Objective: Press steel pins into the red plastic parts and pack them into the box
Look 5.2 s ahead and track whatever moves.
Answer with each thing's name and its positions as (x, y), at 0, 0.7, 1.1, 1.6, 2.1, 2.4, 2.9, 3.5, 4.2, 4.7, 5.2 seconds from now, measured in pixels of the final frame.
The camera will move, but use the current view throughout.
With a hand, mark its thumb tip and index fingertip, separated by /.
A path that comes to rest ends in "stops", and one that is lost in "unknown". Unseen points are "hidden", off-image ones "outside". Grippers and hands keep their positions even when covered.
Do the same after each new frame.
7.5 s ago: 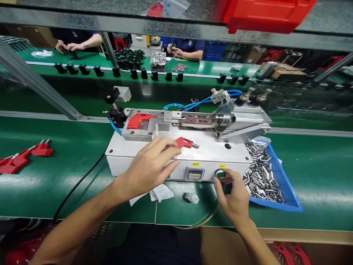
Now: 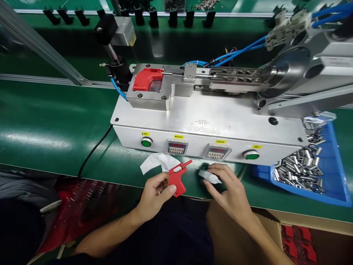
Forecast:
red plastic part: (176, 179) (186, 184) (186, 182) (186, 183) (186, 184) (186, 184) (186, 185) (185, 185) (173, 186) (156, 176) (157, 184)
small white glue bottle: (210, 177) (220, 191) (226, 190) (223, 192) (224, 194) (226, 195) (225, 193) (223, 191) (209, 180) (210, 177) (210, 177)
left hand: (175, 183)/(177, 185) (186, 190)/(183, 194) (186, 188)/(184, 191) (186, 189)/(183, 192) (187, 191)/(184, 192) (186, 190)/(184, 192) (184, 189)/(186, 191) (182, 184)/(188, 191) (173, 191)/(175, 182) (155, 182)/(157, 175) (154, 187)/(159, 183)
right hand: (208, 177)/(207, 174) (214, 187)/(212, 185) (218, 186)/(216, 185) (217, 187)/(215, 186) (218, 189)/(217, 187) (219, 189)/(217, 188) (220, 189)/(218, 188) (219, 188)/(218, 188) (208, 183)/(205, 173) (294, 171)/(284, 169) (347, 149)/(336, 161)

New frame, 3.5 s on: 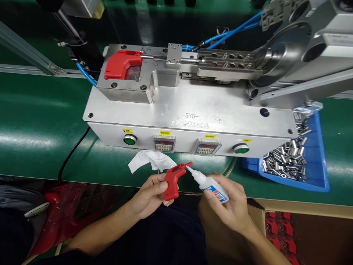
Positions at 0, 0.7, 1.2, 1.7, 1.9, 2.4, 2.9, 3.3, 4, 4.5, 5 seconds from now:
red plastic part: (120, 63) (120, 63) (120, 63) (120, 63) (120, 63) (120, 63) (120, 63) (120, 59) (179, 100) (190, 104) (190, 110)
red plastic part: (173, 182) (163, 183) (146, 174) (144, 182) (147, 183) (147, 174) (148, 176) (149, 175) (136, 170) (122, 41) (134, 59)
small white glue bottle: (211, 186) (199, 174) (200, 170) stops
steel pin: hidden hidden hidden (328, 148) outside (165, 48) (167, 60) (166, 61) (164, 64) stops
left hand: (168, 182)/(176, 188) (161, 188)/(164, 178) (144, 180)/(147, 172) (140, 186)/(148, 180) (142, 186)/(149, 185) (142, 181)/(147, 181) (142, 181)/(147, 182) (143, 181)/(144, 182) (129, 175)/(138, 156) (108, 45)/(122, 47) (115, 54)/(124, 64)
right hand: (207, 184)/(206, 184) (198, 177)/(194, 168) (282, 161)/(272, 160) (337, 138)/(324, 150) outside (154, 32)/(154, 38) (156, 50)/(153, 55) (135, 52)/(133, 58) (194, 91)/(192, 91) (205, 107)/(200, 100) (206, 109)/(200, 100)

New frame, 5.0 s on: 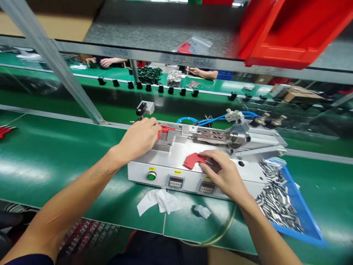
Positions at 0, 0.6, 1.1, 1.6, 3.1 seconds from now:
red plastic part: (192, 160) (194, 161) (194, 161) (195, 162) (101, 175)
left hand: (156, 129)/(157, 131) (150, 177)/(155, 177) (162, 177)/(167, 178) (191, 171)/(204, 163) (85, 173)/(106, 165)
right hand: (202, 161)/(198, 155) (233, 189)/(231, 189) (239, 206)/(239, 202) (224, 214)/(221, 215) unknown

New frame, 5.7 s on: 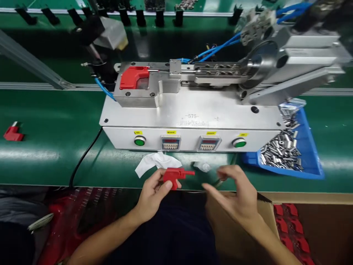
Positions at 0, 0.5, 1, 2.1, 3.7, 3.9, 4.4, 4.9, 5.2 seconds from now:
red plastic part: (173, 177) (174, 176) (178, 177) (178, 177) hidden (157, 175) (156, 175) (160, 169) (159, 167)
small white glue bottle: (202, 166) (216, 171) (223, 182) (222, 181) (210, 173) (207, 170) stops
steel pin: hidden hidden hidden hidden hidden hidden hidden (263, 132) (168, 61)
right hand: (203, 181)/(210, 171) (208, 172)/(210, 168) (213, 177)/(216, 180) (213, 176)/(215, 179) (209, 181)/(204, 170) (246, 178)/(236, 171) (268, 146)/(274, 153) (270, 121)/(265, 121) (158, 43)/(153, 48)

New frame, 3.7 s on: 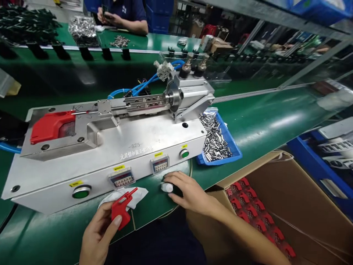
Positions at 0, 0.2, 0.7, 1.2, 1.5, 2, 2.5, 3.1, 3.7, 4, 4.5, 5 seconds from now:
red plastic part: (50, 126) (50, 126) (50, 126) (50, 126) (50, 126) (50, 126) (44, 115) (104, 137) (111, 142) (114, 142) (114, 141) (116, 146)
red plastic part: hidden (116, 214) (114, 216) (116, 208) (114, 206) (115, 208) (111, 207) (116, 204) (50, 113) (58, 108) (54, 111) (50, 122)
steel pin: hidden hidden hidden (187, 140) (94, 95) (101, 102) (100, 104) stops
right hand: (171, 193)/(163, 184) (192, 179)/(185, 176) (200, 146)/(206, 149) (168, 144)/(176, 139) (60, 91)/(56, 94) (74, 105)/(66, 105) (44, 100)/(44, 108) (107, 136)/(104, 135) (114, 138)/(108, 136) (118, 138)/(111, 136) (115, 137)/(107, 133) (183, 155)/(177, 152)

